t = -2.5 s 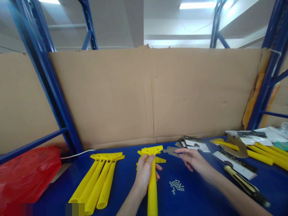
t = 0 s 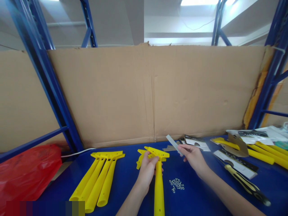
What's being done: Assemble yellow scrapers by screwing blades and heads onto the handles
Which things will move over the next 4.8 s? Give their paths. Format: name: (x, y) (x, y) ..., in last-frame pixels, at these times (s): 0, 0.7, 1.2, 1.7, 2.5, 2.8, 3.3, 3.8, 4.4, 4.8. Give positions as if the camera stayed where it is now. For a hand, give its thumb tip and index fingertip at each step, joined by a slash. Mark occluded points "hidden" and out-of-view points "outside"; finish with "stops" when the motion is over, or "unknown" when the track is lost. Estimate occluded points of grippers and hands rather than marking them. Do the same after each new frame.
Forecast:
yellow scraper handle: (159, 182) (165, 185) (165, 186) (167, 185) (170, 184) (172, 184) (173, 183) (175, 181) (180, 179) (180, 177)
metal scraper blade: (174, 145) (162, 154) (161, 155) (161, 155) (162, 153) (163, 153) (163, 154) (163, 151) (167, 148) (168, 148)
yellow scraper head plate: (140, 161) (140, 161) (140, 161) (140, 161) hidden hidden hidden hidden hidden (145, 150)
left hand: (158, 155)/(154, 152) (163, 161)/(158, 152) (161, 152)/(162, 157) (157, 152)/(159, 156) (155, 151)/(158, 154) (158, 152)/(159, 154) (159, 153)/(160, 154) (157, 150)/(158, 152) (146, 158)/(147, 155) (155, 161)/(156, 165)
right hand: (177, 146)/(175, 147) (167, 155)/(166, 155) (165, 155)/(167, 160) (166, 154)/(166, 157) (168, 151)/(172, 158) (169, 152)/(172, 159) (168, 152)/(171, 158) (163, 162)/(163, 165) (169, 158)/(166, 161) (170, 158)/(167, 160)

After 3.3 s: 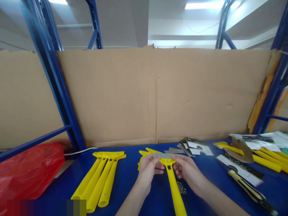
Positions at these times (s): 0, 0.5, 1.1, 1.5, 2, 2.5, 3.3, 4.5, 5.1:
yellow scraper handle: (174, 187) (177, 184) (182, 183) (182, 181) (182, 181) (181, 181) (178, 182) (177, 183) (176, 180)
metal scraper blade: (164, 156) (165, 153) (169, 151) (170, 150) (170, 150) (169, 151) (167, 153) (165, 154) hidden
yellow scraper head plate: hidden hidden hidden (147, 152) (142, 146) (137, 146) (146, 151) (157, 148) (169, 154)
left hand: (161, 155)/(161, 156) (159, 152)/(159, 154) (147, 159)/(148, 156) (156, 163)/(157, 167) (145, 147)/(139, 145) (139, 142)/(136, 145) (149, 144)/(149, 148) (157, 144)/(154, 146) (171, 149)/(167, 151)
right hand: (170, 154)/(173, 161) (164, 164)/(164, 167) (171, 160)/(168, 164) (171, 161)/(169, 162) (171, 159)/(169, 162) (170, 162)/(168, 164) (168, 162)/(166, 166) (167, 165)/(165, 167) (168, 165)/(166, 166)

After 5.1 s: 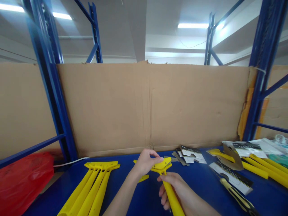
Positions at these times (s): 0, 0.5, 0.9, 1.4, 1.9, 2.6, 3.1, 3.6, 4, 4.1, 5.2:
yellow scraper handle: (170, 191) (169, 191) (169, 191) (171, 192) (174, 194) (180, 194) stops
small metal nut: hidden hidden hidden hidden hidden hidden hidden hidden hidden (165, 193) (159, 162)
left hand: (164, 158)/(162, 160) (163, 158)/(161, 162) (164, 160)/(161, 163) (167, 164)/(160, 159) (165, 159)/(160, 159) (167, 200)/(166, 193) (165, 198)/(164, 194) (165, 196)/(166, 197) (164, 202)/(165, 199) (166, 192)/(165, 190) (160, 163)/(158, 163)
right hand: (162, 175)/(160, 176) (162, 177)/(159, 177) (162, 177)/(160, 177) (164, 174)/(160, 177) (164, 168)/(162, 179) (168, 164)/(166, 170) (168, 164)/(166, 172) (167, 165)/(166, 172) (167, 165)/(165, 172) (167, 165)/(166, 173) (166, 165)/(164, 174)

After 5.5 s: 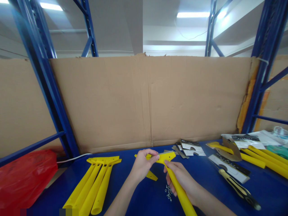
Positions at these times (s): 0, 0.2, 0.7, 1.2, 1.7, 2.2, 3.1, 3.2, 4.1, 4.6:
yellow scraper handle: (177, 185) (177, 185) (177, 186) (178, 185) (182, 184) (182, 184) (150, 139) (149, 140) (150, 139) (155, 139)
yellow scraper head plate: (166, 157) (166, 157) (165, 157) (166, 157) (169, 154) (169, 156) (160, 151) (160, 151) (161, 151) (166, 153)
left hand: (160, 155)/(158, 156) (160, 154)/(158, 155) (160, 158)/(158, 158) (160, 157)/(157, 152) (156, 159)/(159, 153) (157, 161)/(162, 158) (159, 156)/(158, 157) (159, 156)/(157, 158) (160, 157)/(158, 158) (164, 160)/(164, 161)
right hand: (164, 158)/(164, 168) (164, 158)/(163, 168) (164, 159)/(164, 168) (164, 159)/(164, 168) (169, 157)/(168, 164) (168, 158)/(166, 167) (166, 161)/(166, 167) (166, 172)/(165, 178) (168, 184)/(166, 190) (165, 161)/(162, 162)

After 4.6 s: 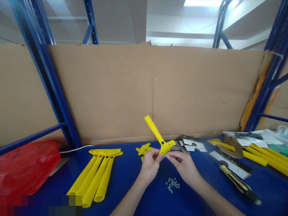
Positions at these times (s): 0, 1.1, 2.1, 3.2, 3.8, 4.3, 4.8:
yellow scraper handle: (157, 133) (161, 134) (158, 135) (152, 132) (152, 132) (149, 133) (149, 133)
metal scraper blade: hidden hidden (169, 154) (163, 150) (162, 150) hidden hidden
yellow scraper head plate: (167, 148) (172, 149) (167, 150) (161, 147) (161, 147) (158, 146) (156, 147)
black and cream screwdriver: (236, 179) (236, 179) (236, 179) (231, 175) (201, 150) (185, 156) (182, 161)
small metal screw: (165, 155) (167, 155) (163, 156) hidden (158, 152) (154, 151) (153, 152)
left hand: (165, 154)/(165, 155) (169, 155)/(168, 157) (166, 155)/(165, 156) (158, 153)/(159, 153) (158, 152)/(159, 152) (156, 151)/(156, 151) (151, 153)/(154, 152)
right hand: (166, 155)/(163, 156) (167, 155)/(164, 159) (169, 152)/(171, 158) (228, 177)/(224, 169) (200, 152)/(198, 144) (185, 156)/(184, 153) (183, 163)/(179, 158)

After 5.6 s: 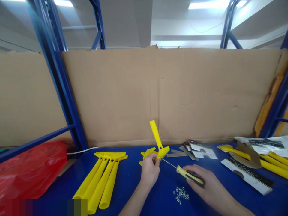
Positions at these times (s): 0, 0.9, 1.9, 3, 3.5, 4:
yellow scraper handle: (157, 137) (161, 138) (163, 140) (162, 140) (160, 140) (159, 139)
right hand: (188, 177)/(181, 171) (188, 175)/(180, 170) (194, 175)/(191, 166) (191, 162)/(190, 162) (193, 177)/(191, 163) (190, 167)/(188, 160)

